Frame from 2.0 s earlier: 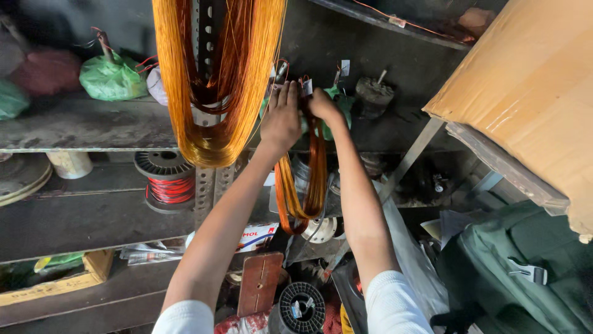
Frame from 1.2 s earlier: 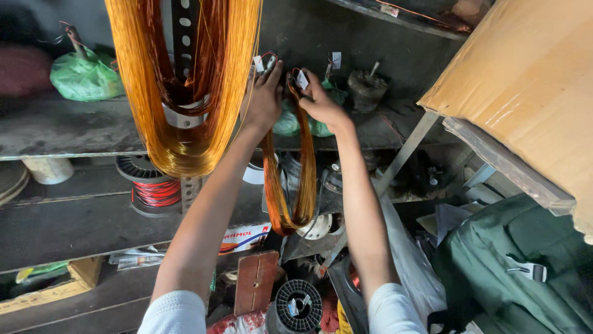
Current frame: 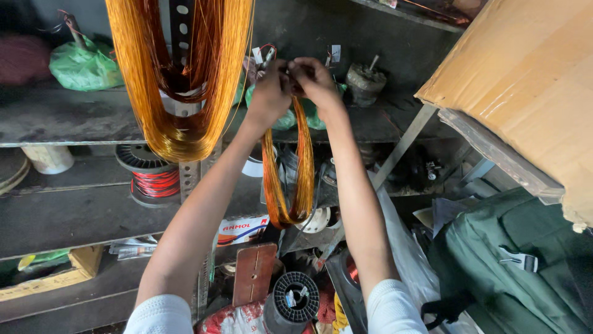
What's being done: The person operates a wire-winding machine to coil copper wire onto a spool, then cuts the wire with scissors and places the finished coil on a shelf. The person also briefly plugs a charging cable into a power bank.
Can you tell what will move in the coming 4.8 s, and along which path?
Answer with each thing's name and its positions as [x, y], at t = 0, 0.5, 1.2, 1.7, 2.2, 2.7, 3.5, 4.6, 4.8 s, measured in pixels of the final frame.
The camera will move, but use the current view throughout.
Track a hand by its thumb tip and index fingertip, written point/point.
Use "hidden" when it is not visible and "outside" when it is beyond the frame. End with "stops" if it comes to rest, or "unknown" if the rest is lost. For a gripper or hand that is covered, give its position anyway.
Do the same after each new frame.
small copper wire coil: [287, 158] [293, 162] [294, 173] [297, 168] [295, 184] [375, 303] hidden hidden hidden
left hand: [285, 78]/[284, 63] [289, 105]/[285, 82] [274, 272]/[279, 260] outside outside outside outside outside outside
right hand: [296, 69]/[295, 65] [298, 74]/[297, 70] [326, 85]/[308, 99] [308, 117]/[305, 108] [275, 144]/[285, 120] outside unknown

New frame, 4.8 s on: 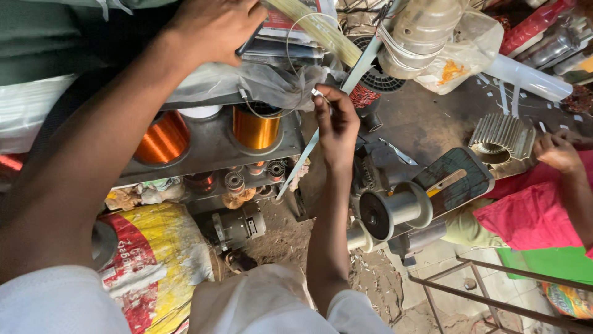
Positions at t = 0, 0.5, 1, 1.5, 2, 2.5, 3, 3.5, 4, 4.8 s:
black power bank: [248, 39] [207, 148] [152, 210] [99, 226] [164, 164] [171, 163] [169, 165] [167, 166] [168, 159] [151, 143]
white charging cable: [296, 74] [301, 63] [288, 128] [311, 147] [273, 137] [282, 135] [277, 135] [282, 133] [276, 117] [269, 187]
left hand: [235, 58]/[254, 7] [258, 160]/[211, 112] [186, 223]/[146, 186] [3, 228]/[41, 185] [69, 152]/[126, 142] [78, 146]/[132, 140] [87, 147]/[136, 139] [80, 149]/[126, 138] [73, 148]/[110, 119] [70, 125]/[138, 101]
right hand: [316, 102]/[318, 92] [250, 112]/[251, 101] [295, 166]/[302, 156] [296, 191]/[307, 172] [236, 182]/[230, 167] [239, 179]/[236, 163] [234, 185]/[227, 176] [236, 184]/[225, 173] [247, 175]/[247, 160] [258, 223]/[257, 223]

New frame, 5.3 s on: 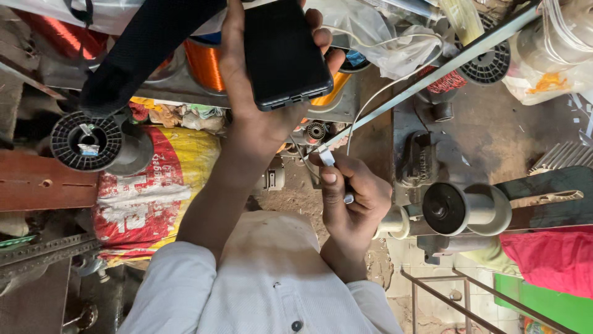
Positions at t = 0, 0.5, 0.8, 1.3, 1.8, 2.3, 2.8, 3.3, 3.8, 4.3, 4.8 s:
black power bank: [284, 54] [309, 83] [324, 96] [336, 113] [317, 114] [330, 116] [302, 136] [282, 226] outside hidden hidden
white charging cable: [351, 130] [375, 141] [386, 160] [362, 206] [348, 192] [335, 204] [310, 253] [315, 273] outside outside outside
left hand: outside/[293, 13] [254, 32]/[314, 35] [271, 40]/[329, 50] [281, 59]/[343, 64] [326, 111]/[318, 71] [315, 117]/[296, 68] [302, 151]/[275, 92] [284, 212]/[268, 181] [251, 282]/[248, 280] outside outside
right hand: [325, 165]/[322, 159] [338, 167]/[337, 160] [353, 170]/[353, 163] [360, 187]/[359, 186] [341, 177]/[341, 169] [346, 160]/[338, 158] [324, 181]/[321, 170] [301, 249]/[314, 231] outside outside outside

